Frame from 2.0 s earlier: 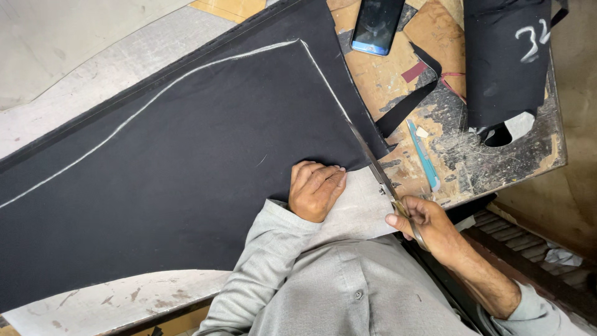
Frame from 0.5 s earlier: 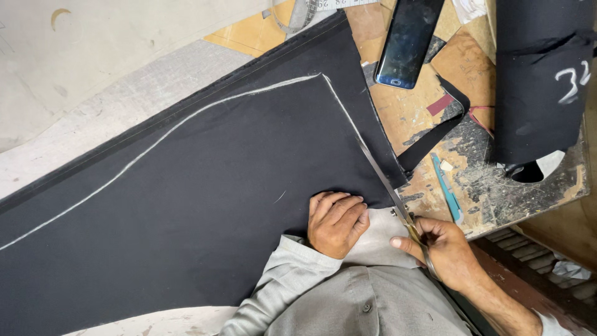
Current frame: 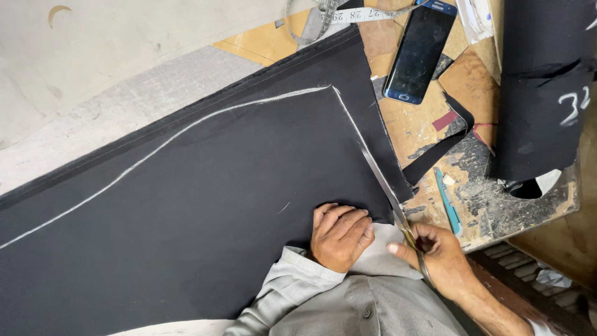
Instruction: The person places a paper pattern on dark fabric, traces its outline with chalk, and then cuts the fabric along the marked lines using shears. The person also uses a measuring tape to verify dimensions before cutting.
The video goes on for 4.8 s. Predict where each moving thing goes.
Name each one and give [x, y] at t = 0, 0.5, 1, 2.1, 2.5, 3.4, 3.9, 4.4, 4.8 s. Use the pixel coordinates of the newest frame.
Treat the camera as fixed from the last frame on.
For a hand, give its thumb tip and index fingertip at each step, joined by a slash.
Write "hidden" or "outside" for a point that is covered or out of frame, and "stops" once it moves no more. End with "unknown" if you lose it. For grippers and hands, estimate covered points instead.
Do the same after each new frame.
brass-handled tailor's shears: [400, 218] [400, 210] [396, 186] [389, 165] [418, 121] [437, 58] [412, 68] [406, 72] [408, 70]
dark chalk-marked fabric: [210, 205] [217, 206] [223, 203] [221, 210] [202, 205] stops
left hand: [372, 225]/[367, 218] [375, 226]/[369, 220] [377, 230]/[373, 223] [379, 223]/[374, 217] [367, 143]/[354, 138] [371, 113]/[340, 113] [373, 114]/[341, 130] [373, 115]/[341, 133] [374, 116]/[345, 136]
right hand: [391, 249]/[407, 254] [389, 240]/[407, 250] [387, 218]/[396, 223] [379, 191]/[391, 202] [421, 144]/[439, 155] [457, 90]/[477, 69] [431, 99]/[438, 82] [427, 109]/[452, 82] [430, 108]/[459, 80]

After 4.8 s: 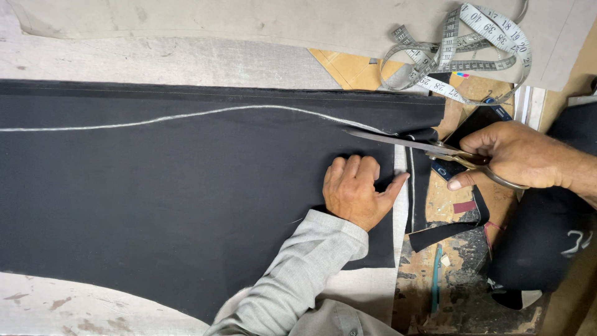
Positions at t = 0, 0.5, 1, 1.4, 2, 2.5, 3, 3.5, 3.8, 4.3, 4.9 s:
brass-handled tailor's shears: [442, 151] [442, 151] [421, 143] [414, 138] [401, 125] [383, 113] [378, 103] [365, 93] [346, 89] [331, 81] [314, 85]
left hand: [403, 176]/[372, 181] [405, 175]/[377, 183] [406, 175]/[382, 183] [408, 173]/[386, 178] [411, 170]/[390, 177] [413, 169]/[393, 174] [415, 168]/[396, 173] [419, 167]/[400, 172] [420, 164]/[401, 169] [331, 179]/[305, 168] [158, 170]/[67, 113]
right hand: [449, 191]/[482, 179] [455, 188]/[480, 178] [427, 184]/[466, 174] [424, 180]/[466, 167] [419, 164]/[450, 151] [397, 155]/[424, 134] [395, 144]/[418, 123] [392, 130]/[410, 108] [372, 128]/[381, 84] [357, 117]/[374, 92] [338, 122]/[357, 98]

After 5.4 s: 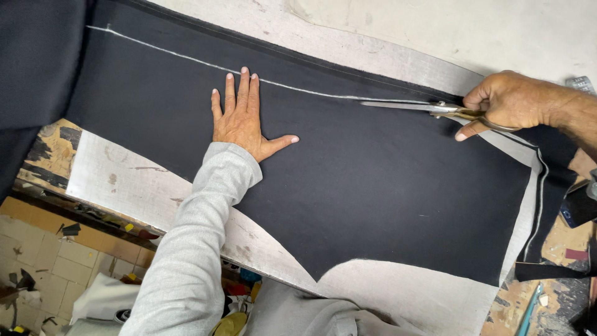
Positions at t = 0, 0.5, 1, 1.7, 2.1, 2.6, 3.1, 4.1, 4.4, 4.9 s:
brass-handled tailor's shears: [443, 109] [423, 108] [422, 108] [408, 108] [387, 102] [393, 104] [370, 100] [346, 95] [338, 91] [329, 89]
left hand: [298, 143]/[252, 76] [300, 142]/[254, 75] [302, 142]/[256, 76] [305, 141]/[260, 76] [305, 140]/[258, 73] [237, 115]/[170, 54] [203, 111]/[142, 57] unknown
right hand: [460, 139]/[478, 130] [438, 138]/[460, 127] [433, 137]/[458, 127] [416, 137]/[441, 129] [396, 130]/[421, 123] [400, 131]/[424, 126] [375, 128]/[400, 124] [351, 122]/[376, 120] [343, 117]/[370, 116] [337, 116]/[361, 114]

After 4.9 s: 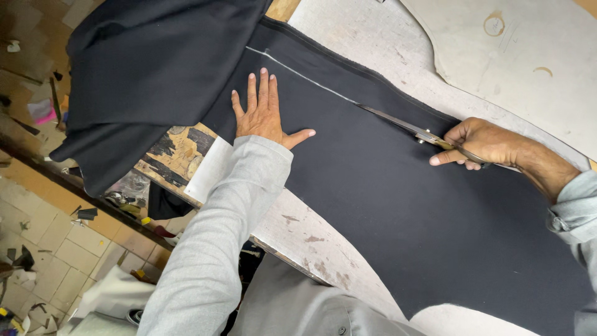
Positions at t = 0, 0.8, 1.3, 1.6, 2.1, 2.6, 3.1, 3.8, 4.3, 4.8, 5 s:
brass-handled tailor's shears: [427, 137] [411, 131] [397, 123] [396, 125] [379, 112] [370, 108] [356, 101] [340, 91] [325, 81] [324, 84] [341, 87]
dark chalk-marked fabric: [359, 182] [351, 170] [347, 164] [344, 168] [345, 166] [344, 164] [344, 161] [344, 155] [345, 154] [343, 157] [338, 153]
left hand: [313, 134]/[271, 77] [268, 118]/[221, 46] [264, 120]/[209, 37] [252, 117]/[200, 31] [247, 119]/[204, 48] [250, 119]/[207, 62] [252, 120]/[207, 62] [254, 119]/[203, 60] [254, 120]/[203, 61] [253, 120]/[203, 60] [248, 118]/[199, 56]
right hand: [432, 163]/[454, 165] [416, 158]/[439, 161] [402, 152]/[427, 155] [403, 154]/[429, 157] [388, 141]/[411, 144] [380, 137]/[402, 141] [368, 131]/[388, 134] [355, 122]/[375, 123] [340, 111]/[361, 114] [339, 115]/[355, 114] [361, 116]/[376, 117]

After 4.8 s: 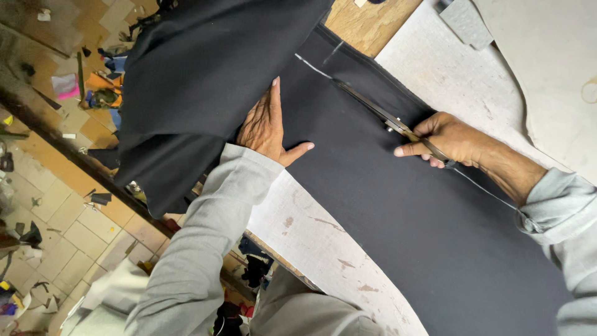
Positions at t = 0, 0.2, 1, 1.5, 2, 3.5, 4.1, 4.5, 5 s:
brass-handled tailor's shears: [397, 125] [415, 131] [511, 156] stops
dark chalk-marked fabric: [382, 187] [383, 186] [407, 212] [417, 219] [369, 177] [355, 167] [354, 159] [348, 158] [353, 173]
left hand: [308, 146]/[273, 81] [304, 144]/[270, 78] [279, 129]/[255, 72] [297, 132]/[274, 70] [291, 136]/[267, 78] [236, 90]/[239, 36] [225, 135]/[227, 91] [289, 177]/[301, 158] [362, 152]/[360, 105]
right hand: [400, 154]/[416, 155] [424, 159]/[439, 162] outside outside [484, 305]/[502, 307] [471, 272]/[476, 281] [464, 285]/[478, 293] outside [454, 272]/[468, 281]

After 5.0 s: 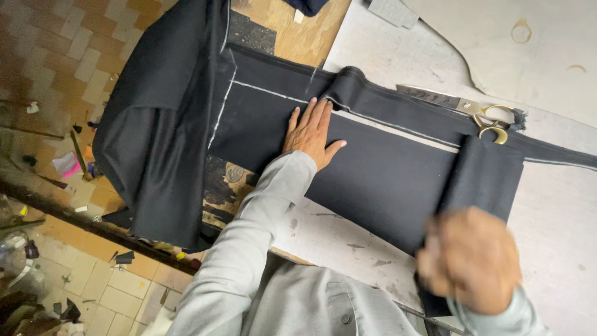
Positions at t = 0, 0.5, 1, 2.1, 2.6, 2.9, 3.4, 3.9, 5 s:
brass-handled tailor's shears: [467, 107] [469, 106] [484, 75] [379, 126] [376, 122] [383, 126] [394, 135] [376, 130] [361, 123]
dark chalk-marked fabric: [340, 163] [342, 160] [337, 155] [318, 150] [324, 152] [331, 156] [332, 163] [330, 162] [331, 154]
left hand: [343, 142]/[328, 102] [352, 135]/[354, 114] [356, 137]/[367, 120] [314, 177]/[276, 136] [292, 89]/[291, 53] [303, 112]/[312, 82] [321, 110]/[324, 84] [328, 92]/[335, 77] [285, 75]/[286, 67]
right hand: [433, 218]/[444, 221] [481, 132]/[488, 102] [483, 99]/[477, 98] [392, 148]/[405, 148] [392, 140]/[409, 145] [397, 145]/[410, 147] [405, 157]/[419, 155] [385, 158]/[408, 153] [373, 143]/[393, 146]

